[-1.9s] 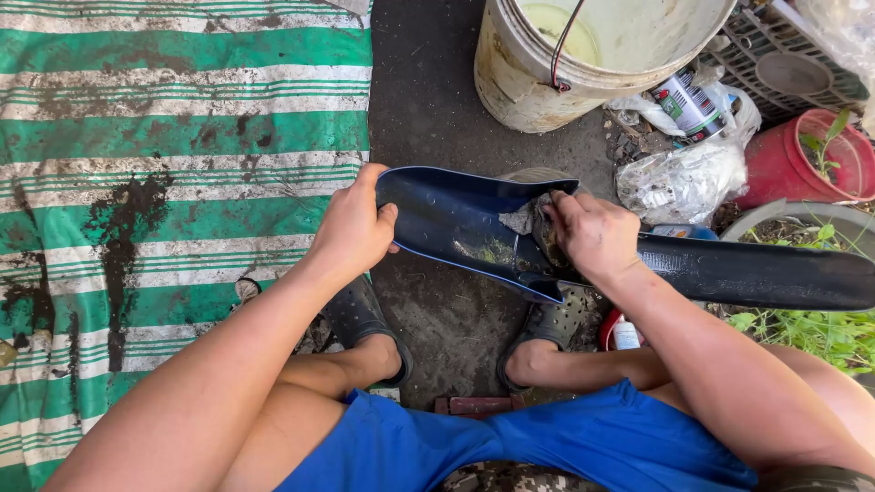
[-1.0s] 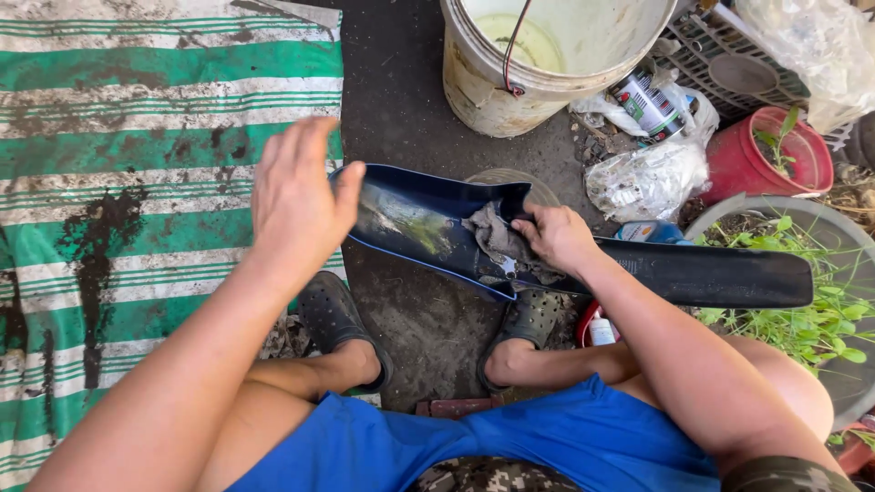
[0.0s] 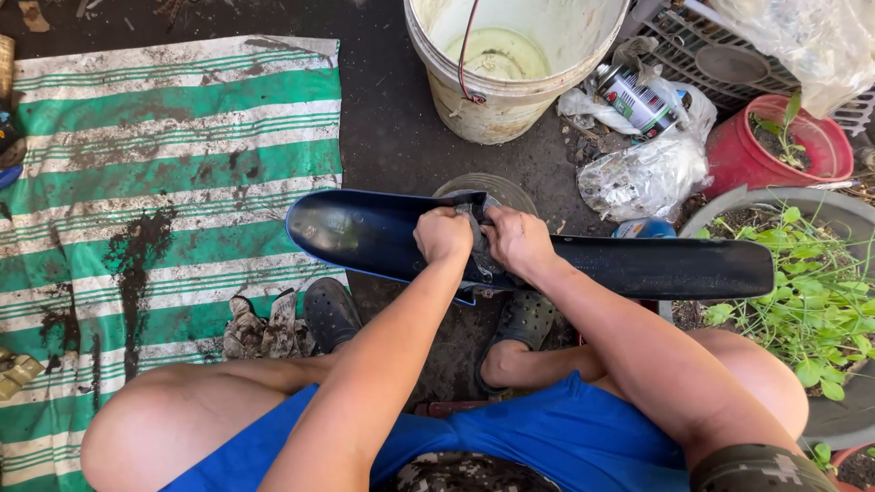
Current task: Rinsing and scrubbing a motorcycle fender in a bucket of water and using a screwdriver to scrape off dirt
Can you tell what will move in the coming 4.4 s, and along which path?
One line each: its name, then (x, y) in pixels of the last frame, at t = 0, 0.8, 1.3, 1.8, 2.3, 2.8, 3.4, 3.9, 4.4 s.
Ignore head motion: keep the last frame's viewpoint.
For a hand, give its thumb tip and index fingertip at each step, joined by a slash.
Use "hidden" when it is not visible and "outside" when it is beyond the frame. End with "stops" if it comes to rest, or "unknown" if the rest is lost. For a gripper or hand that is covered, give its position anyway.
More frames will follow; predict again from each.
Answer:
blue and black motorcycle fender: (485, 249) (480, 249) (480, 250) (482, 245) (478, 253) (482, 251) (480, 250) (478, 253) (430, 209)
dirty grey rag: (481, 243) (474, 238) (474, 239) (480, 245) (473, 253) (532, 258) (497, 253) (492, 262) (542, 220)
left hand: (465, 213)/(455, 211) (463, 214)/(450, 224) (459, 210)/(457, 217) (464, 238)/(448, 231) (332, 200)/(314, 161) (328, 192)/(330, 192) (348, 193)/(354, 183) (351, 196)/(359, 191) (285, 176)/(294, 166)
right hand: (486, 226)/(492, 225) (485, 227)/(490, 226) (485, 227)/(490, 228) (485, 227)/(493, 228) (474, 264)/(464, 229) (543, 268)/(559, 257) (499, 245)/(499, 244) (486, 270)/(488, 269) (593, 224)/(602, 229)

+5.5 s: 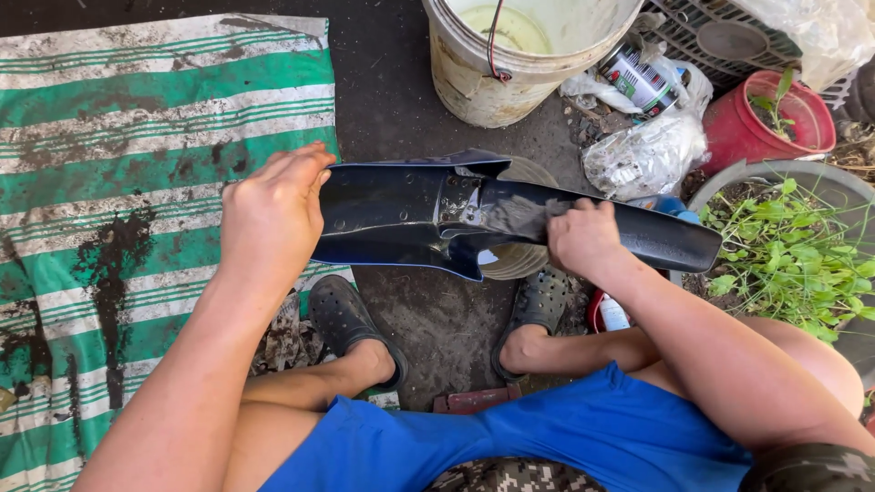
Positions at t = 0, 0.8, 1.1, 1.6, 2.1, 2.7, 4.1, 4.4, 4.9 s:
blue and black motorcycle fender: (465, 205) (416, 195) (409, 198) (340, 202) (312, 199) (281, 187) (296, 46) (276, 39) (269, 54)
dirty grey rag: (526, 215) (515, 200) (499, 202) (428, 218) (418, 215) (394, 211) (481, 221) (504, 228) (467, 205)
left hand: (329, 168)/(335, 161) (244, 136)/(247, 113) (17, 191)/(171, 118) (199, 210)/(153, 104) (162, 205)/(124, 155) (363, 217)/(350, 220) (342, 122)/(340, 126) (331, 122)/(320, 118) (332, 131)/(320, 128)
right hand: (560, 231)/(561, 237) (534, 247)/(538, 214) (518, 231)/(526, 218) (458, 246)/(467, 237) (450, 245)/(442, 220) (431, 242)/(419, 222) (485, 252)/(480, 234) (511, 235)/(513, 227) (481, 229)/(472, 208)

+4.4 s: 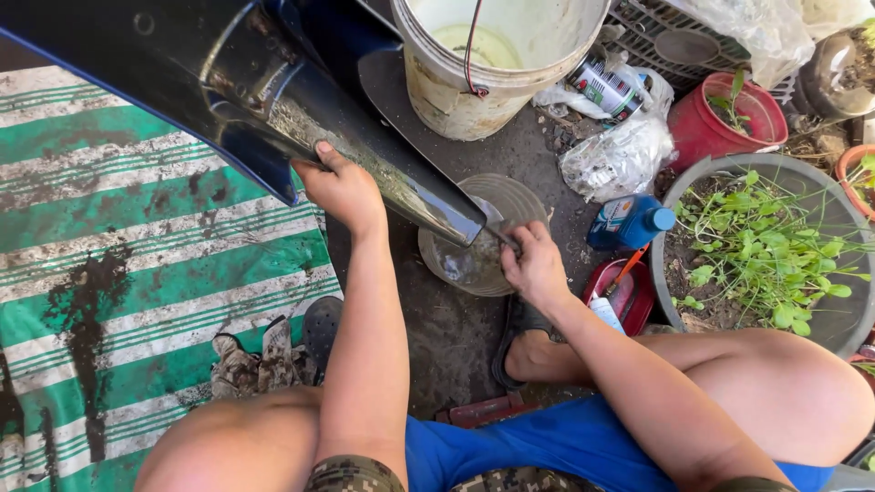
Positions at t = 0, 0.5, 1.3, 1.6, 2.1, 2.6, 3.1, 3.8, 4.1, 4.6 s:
blue and black motorcycle fender: (257, 71) (250, 86) (193, 83) (213, 80) (201, 67) (213, 68) (202, 76) (208, 176) (168, 209) (192, 220)
dirty grey rag: (498, 239) (460, 220) (477, 240) (493, 239) (482, 216) (471, 217) (484, 228) (477, 242) (465, 258) (471, 235)
left hand: (319, 148)/(306, 145) (319, 157)/(306, 155) (283, 157)/(272, 161) (301, 153)/(294, 158) (294, 152)/(284, 151) (299, 152)/(292, 149) (287, 158)/(279, 154) (259, 226)/(255, 221) (181, 260)/(170, 265) (214, 245)/(171, 265)
right hand: (505, 246)/(507, 238) (475, 242)/(465, 223) (479, 233)/(487, 223) (490, 250)/(490, 239) (472, 216)/(468, 210) (469, 234)/(487, 206) (492, 217)/(499, 210) (470, 236)/(472, 240) (454, 256)/(461, 234) (475, 243)/(466, 232)

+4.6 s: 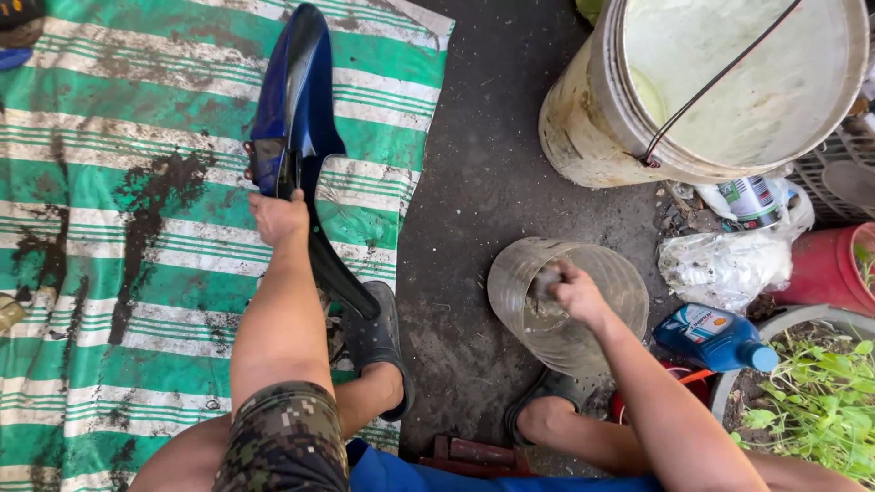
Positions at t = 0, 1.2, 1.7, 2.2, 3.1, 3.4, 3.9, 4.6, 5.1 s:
blue and black motorcycle fender: (290, 161) (297, 176) (297, 176) (297, 176) (297, 176) (297, 176) (297, 176) (289, 153) (367, 105)
dirty grey rag: (547, 284) (530, 282) (586, 290) (620, 313) (608, 304) (582, 282) (532, 285) (561, 302) (581, 309)
left hand: (298, 192)/(252, 195) (581, 262)/(586, 256) (573, 319)/(587, 283) (593, 328)/(591, 307) (582, 305)/(586, 295) (561, 267)/(578, 264) (274, 179)/(312, 182) (323, 137)/(321, 144) (421, 191)/(402, 152)
right hand: (548, 294)/(542, 278) (530, 277)/(533, 275) (585, 296)/(590, 289) (625, 332)/(644, 310) (609, 324)/(627, 312) (576, 301)/(585, 300) (497, 286)/(502, 285) (560, 312)/(548, 308) (583, 297)/(554, 285)

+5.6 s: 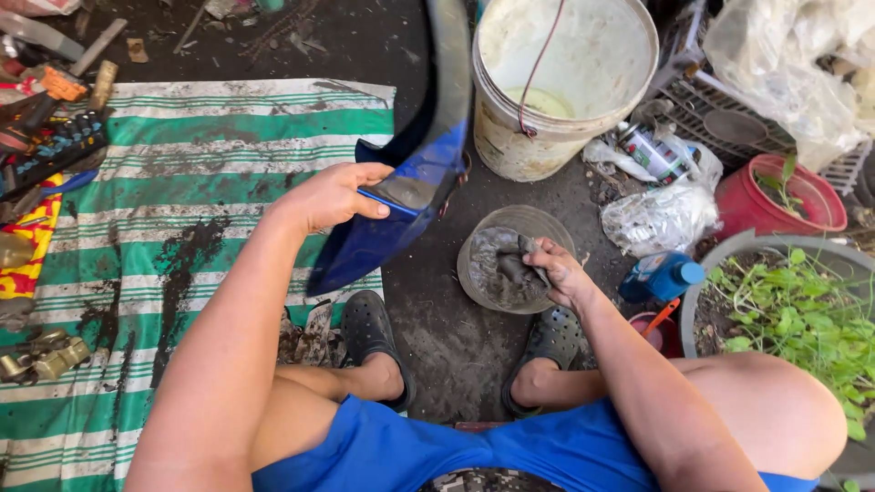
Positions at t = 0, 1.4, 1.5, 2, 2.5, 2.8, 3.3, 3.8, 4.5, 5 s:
blue and black motorcycle fender: (417, 178) (543, 240) (539, 243) (538, 239) (535, 230) (536, 243) (556, 243) (534, 218) (539, 250) (549, 207)
dirty grey rag: (520, 260) (591, 257) (550, 234) (538, 251) (534, 266) (599, 233) (545, 225) (638, 217) (582, 288) (576, 262)
left hand: (389, 217)/(399, 178) (532, 168)/(538, 183) (532, 169)/(540, 184) (529, 173)/(534, 178) (530, 170)/(529, 178) (536, 178)/(531, 187) (556, 157)/(554, 165) (499, 148)/(505, 163) (512, 149)/(512, 171) (486, 290)/(495, 191)
right hand: (522, 258)/(529, 253) (598, 231)/(601, 220) (548, 228)/(558, 201) (551, 256)/(544, 232) (536, 275)/(517, 249) (608, 244)/(603, 224) (549, 234)/(548, 213) (648, 224)/(667, 183) (599, 256)/(575, 235) (623, 200)/(572, 211)

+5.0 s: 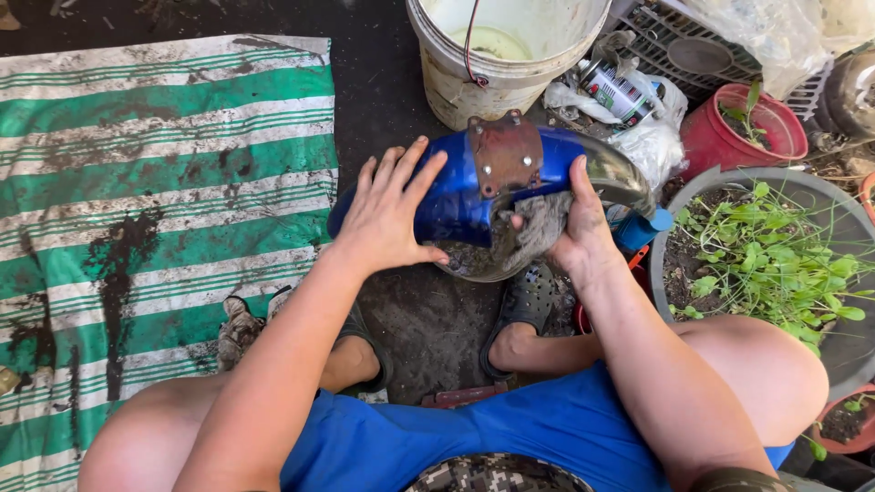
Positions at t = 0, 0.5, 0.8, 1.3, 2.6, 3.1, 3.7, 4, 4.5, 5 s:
blue and black motorcycle fender: (503, 167) (500, 169) (472, 154) (458, 151) (484, 173) (478, 177) (468, 150) (472, 129) (467, 112) (475, 134)
dirty grey rag: (537, 225) (549, 212) (530, 265) hidden (498, 119) (461, 128) (498, 243) (475, 256) (479, 257) (483, 257)
left hand: (444, 265)/(442, 153) (402, 203)/(428, 157) (380, 193)/(403, 149) (370, 192)/(391, 148) (399, 209)/(424, 166) (396, 209)/(421, 165) (386, 200)/(412, 152) (385, 181)/(410, 132) (377, 165)/(399, 119) (384, 177)/(411, 137)
right hand: (583, 152)/(530, 168) (582, 138)/(541, 162) (488, 247)/(486, 242) (462, 241)/(474, 240) (505, 137)/(503, 101) (465, 153)/(461, 116) (505, 259)/(497, 230) (453, 268)/(461, 267) (468, 255)/(470, 242) (477, 258)/(483, 254)

